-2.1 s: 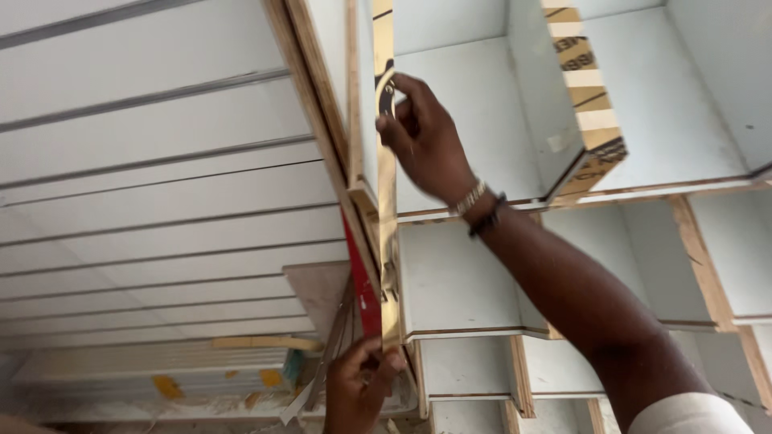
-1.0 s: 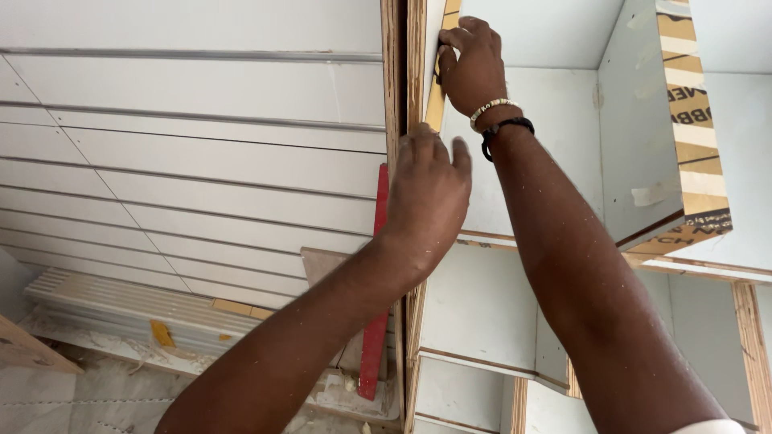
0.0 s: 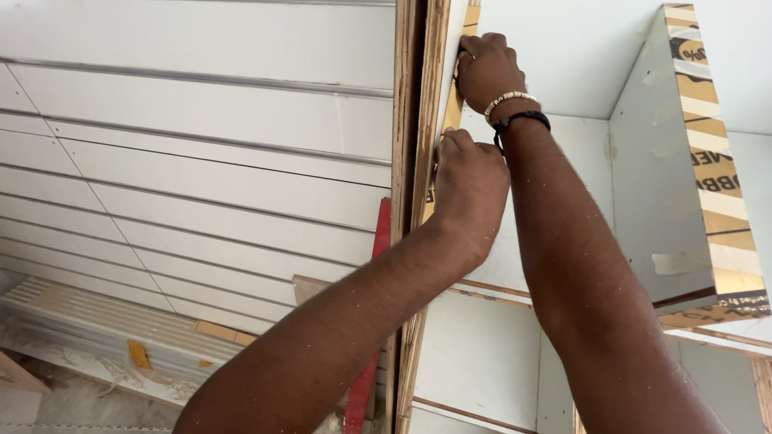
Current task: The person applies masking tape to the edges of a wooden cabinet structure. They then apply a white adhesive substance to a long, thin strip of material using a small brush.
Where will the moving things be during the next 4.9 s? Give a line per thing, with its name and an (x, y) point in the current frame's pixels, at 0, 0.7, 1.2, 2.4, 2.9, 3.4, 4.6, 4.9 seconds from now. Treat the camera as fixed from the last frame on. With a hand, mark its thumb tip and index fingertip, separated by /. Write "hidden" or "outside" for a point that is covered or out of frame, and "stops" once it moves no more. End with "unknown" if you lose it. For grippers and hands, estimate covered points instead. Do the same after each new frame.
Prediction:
gold printed edge-banding strip: (452, 117) (454, 114) (455, 107) (449, 124) (433, 133) (461, 131) (438, 117) (439, 116)
left hand: (460, 190)/(461, 167) (466, 184)/(466, 157) (462, 186)/(461, 159) (466, 153)/(467, 127) (442, 259)/(422, 218) (439, 244)/(423, 230) (429, 237)/(424, 222) (423, 239)/(416, 228)
right hand: (465, 57)/(461, 47) (464, 46)/(463, 40) (474, 36)/(466, 30) unknown

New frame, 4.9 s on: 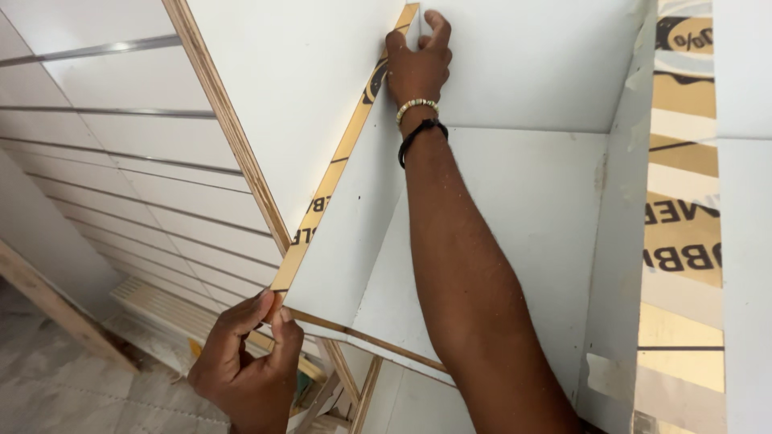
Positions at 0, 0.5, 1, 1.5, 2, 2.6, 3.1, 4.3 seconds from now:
gold printed edge-banding strip: (344, 151) (349, 143) (375, 150) (346, 161) (392, 427) outside outside outside
left hand: (281, 306)/(266, 295) (289, 308)/(265, 295) (306, 315)/(258, 297) (363, 318)/(339, 291) outside outside outside outside
right hand: (394, 39)/(432, 11) (400, 34)/(427, 4) (431, 34)/(439, 32) (518, 98)/(525, 96) outside outside outside outside

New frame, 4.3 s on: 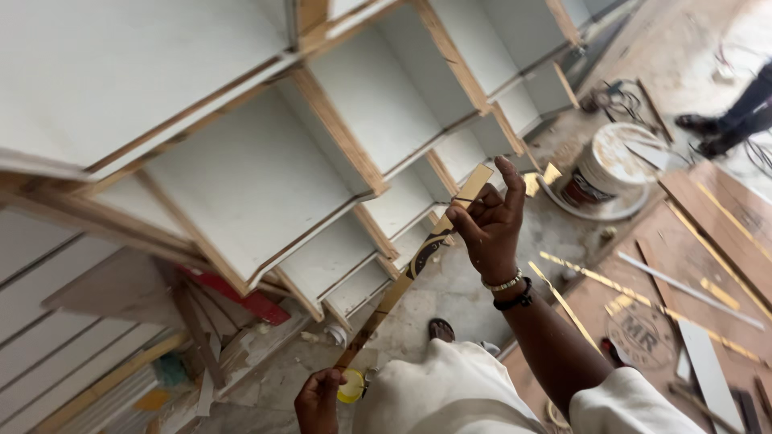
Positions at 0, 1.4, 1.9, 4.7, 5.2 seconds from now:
gold printed edge-banding strip: (398, 289) outside outside outside outside
left hand: (334, 371)/(338, 372) outside outside outside outside
right hand: (452, 209)/(498, 161) outside outside outside outside

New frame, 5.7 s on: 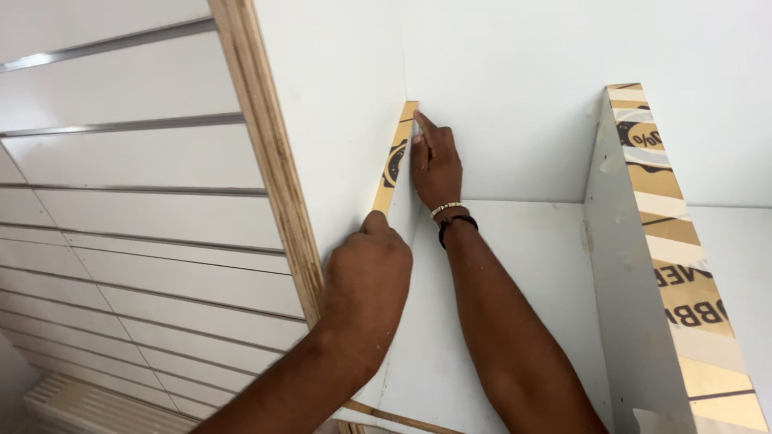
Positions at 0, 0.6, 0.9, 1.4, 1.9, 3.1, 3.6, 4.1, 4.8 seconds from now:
gold printed edge-banding strip: (381, 203) (394, 199) (399, 200) (397, 224) (400, 229) (390, 231) (400, 238) outside outside
left hand: (367, 264)/(366, 253) (359, 275)/(362, 259) (358, 271)/(357, 252) (385, 398)/(359, 321) (323, 433)/(334, 367) (306, 423)/(330, 368) outside/(339, 379) outside outside
right hand: (421, 138)/(418, 113) (406, 125)/(426, 108) (407, 123)/(424, 110) (406, 124)/(424, 101) (398, 126)/(401, 104) (396, 129)/(400, 113) unknown

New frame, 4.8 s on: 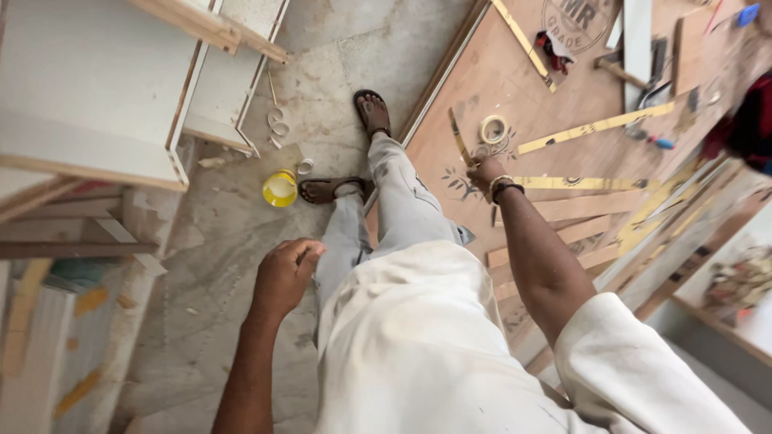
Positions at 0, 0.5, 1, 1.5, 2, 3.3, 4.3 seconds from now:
gold printed edge-banding strip: (462, 142) (481, 146) (458, 144) (458, 144) (458, 144) hidden hidden
long gold edge-banding strip with black patch: (519, 34) (519, 34) (513, 43) (440, 22) (305, 188) hidden hidden
left hand: (320, 250)/(319, 247) (355, 177)/(348, 186) (384, 106)/(381, 118) (367, 101)/(364, 113) (304, 222)/(257, 181) unknown
right hand: (464, 171)/(466, 162) (503, 131)/(519, 123) (463, 8)/outside outside (319, 129)/(318, 114) unknown

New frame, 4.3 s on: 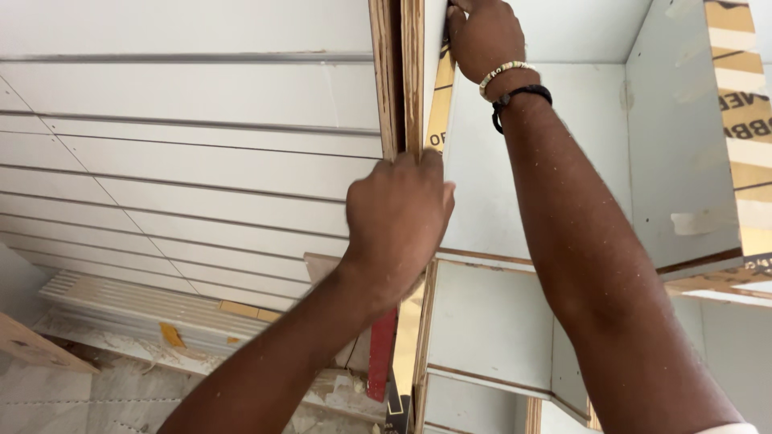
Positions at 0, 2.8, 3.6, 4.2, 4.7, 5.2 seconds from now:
long gold edge-banding strip with black patch: (422, 223) (436, 188) (423, 172) (424, 169) (432, 172) (424, 179)
left hand: (448, 192)/(424, 184) (441, 225)/(415, 193) (425, 220)/(417, 224) (417, 217)/(412, 203) (413, 219)/(410, 199) (419, 217)/(414, 192)
right hand: (457, 12)/(453, 10) outside outside outside outside outside

